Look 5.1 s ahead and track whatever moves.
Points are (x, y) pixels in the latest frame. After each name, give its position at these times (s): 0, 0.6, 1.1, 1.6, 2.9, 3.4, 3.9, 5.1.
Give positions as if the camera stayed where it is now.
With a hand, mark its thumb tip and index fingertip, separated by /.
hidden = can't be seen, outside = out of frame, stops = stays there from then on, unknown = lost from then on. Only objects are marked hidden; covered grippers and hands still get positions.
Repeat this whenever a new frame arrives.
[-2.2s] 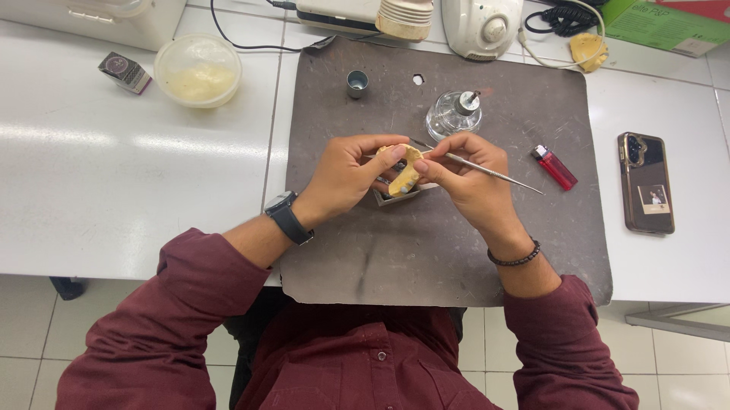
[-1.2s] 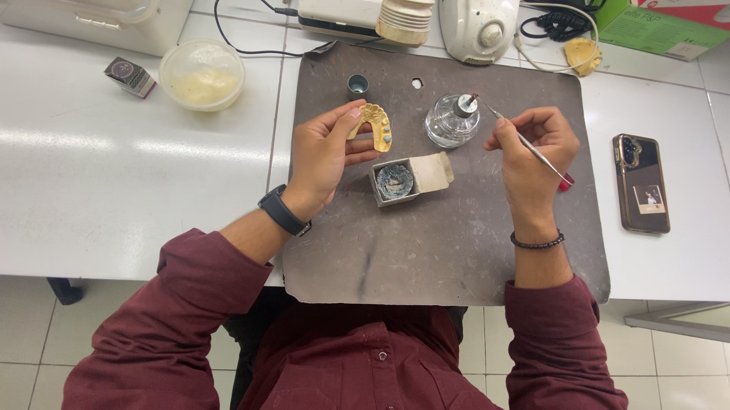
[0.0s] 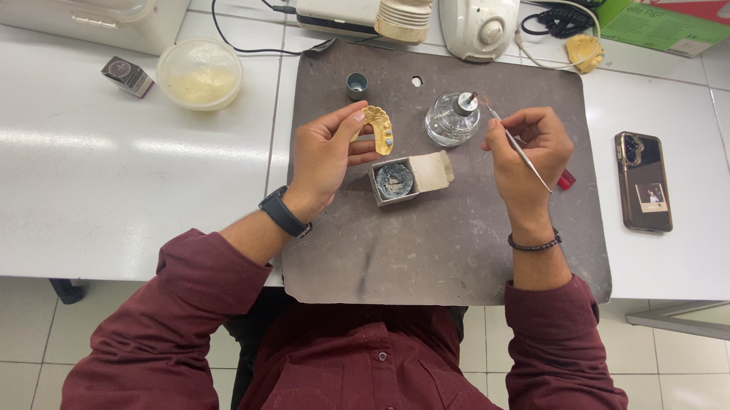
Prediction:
yellow dental cast: (378, 124) (376, 123) (377, 124) (379, 127) (388, 140) (387, 142) (388, 141) (374, 125)
metal wax carving tool: (517, 147) (465, 182) (453, 191) (469, 181) (486, 171) (480, 175) (481, 174) (517, 143)
left hand: (357, 115)/(368, 103) (355, 112)/(365, 102) (357, 115)/(367, 103) (361, 117)/(370, 105) (381, 140)/(390, 123) (382, 144)/(391, 128) (383, 145)/(392, 128) (366, 119)/(367, 105)
right hand: (494, 118)/(506, 121) (426, 179)/(433, 178) (420, 185)/(433, 186) (434, 176)/(442, 172) (445, 151)/(459, 156) (437, 153)/(454, 161) (438, 153)/(453, 158) (493, 114)/(503, 114)

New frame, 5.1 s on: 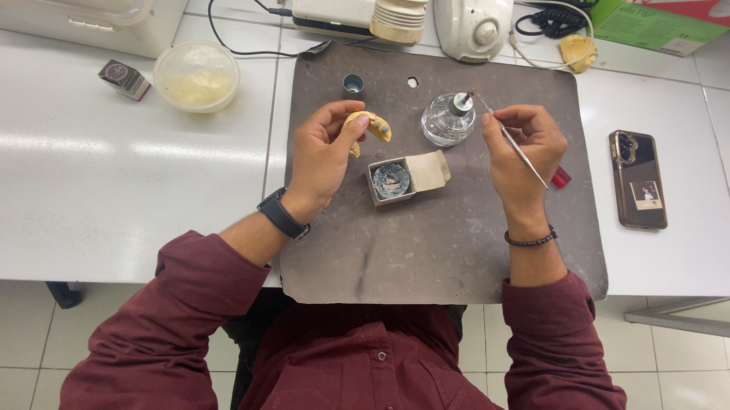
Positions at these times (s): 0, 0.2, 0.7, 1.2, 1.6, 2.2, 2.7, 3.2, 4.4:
yellow dental cast: (371, 126) (372, 127) (371, 126) (371, 126) (372, 126) (387, 136) (391, 142) hidden (380, 143)
metal wax carving tool: (512, 142) (508, 143) (509, 142) (455, 191) (446, 191) (483, 165) (485, 169) (484, 170) (507, 143)
left hand: (363, 120)/(364, 107) (363, 121)/(364, 108) (362, 120)/(363, 109) (361, 121)/(363, 110) (362, 121)/(364, 110) (380, 138)/(385, 123) (387, 150)/(392, 133) unknown
right hand: (488, 114)/(499, 114) (483, 116)/(493, 114) (486, 114)/(496, 114) (417, 182)/(430, 185) (411, 180)/(424, 184) (445, 148)/(461, 149) (447, 147)/(464, 154) (445, 148)/(462, 155) (489, 117)/(496, 113)

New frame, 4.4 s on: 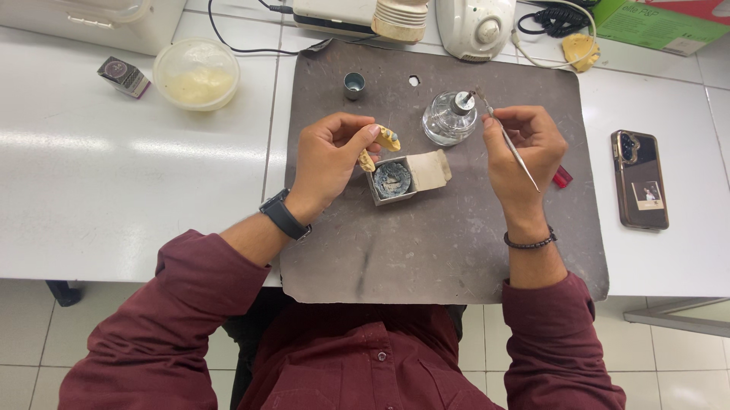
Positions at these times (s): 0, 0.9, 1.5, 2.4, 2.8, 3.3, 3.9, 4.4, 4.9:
metal wax carving tool: (509, 142) (487, 171) (447, 191) (480, 169) (474, 171) (472, 172) (472, 172) (475, 170) (506, 162)
left hand: (373, 129)/(377, 125) (373, 128)/(374, 118) (374, 129)/(376, 118) (387, 148)/(391, 131) (389, 148)/(392, 132) (388, 148)/(393, 131) (389, 148)/(391, 132) (388, 149)/(392, 132) (384, 142)/(388, 125)
right hand: (491, 117)/(498, 113) (444, 156)/(457, 157) (412, 181)/(426, 183) (437, 152)/(452, 155) (431, 155)/(447, 159) (428, 154)/(442, 161) (427, 155)/(443, 161) (432, 153)/(446, 158) (462, 135)/(477, 137)

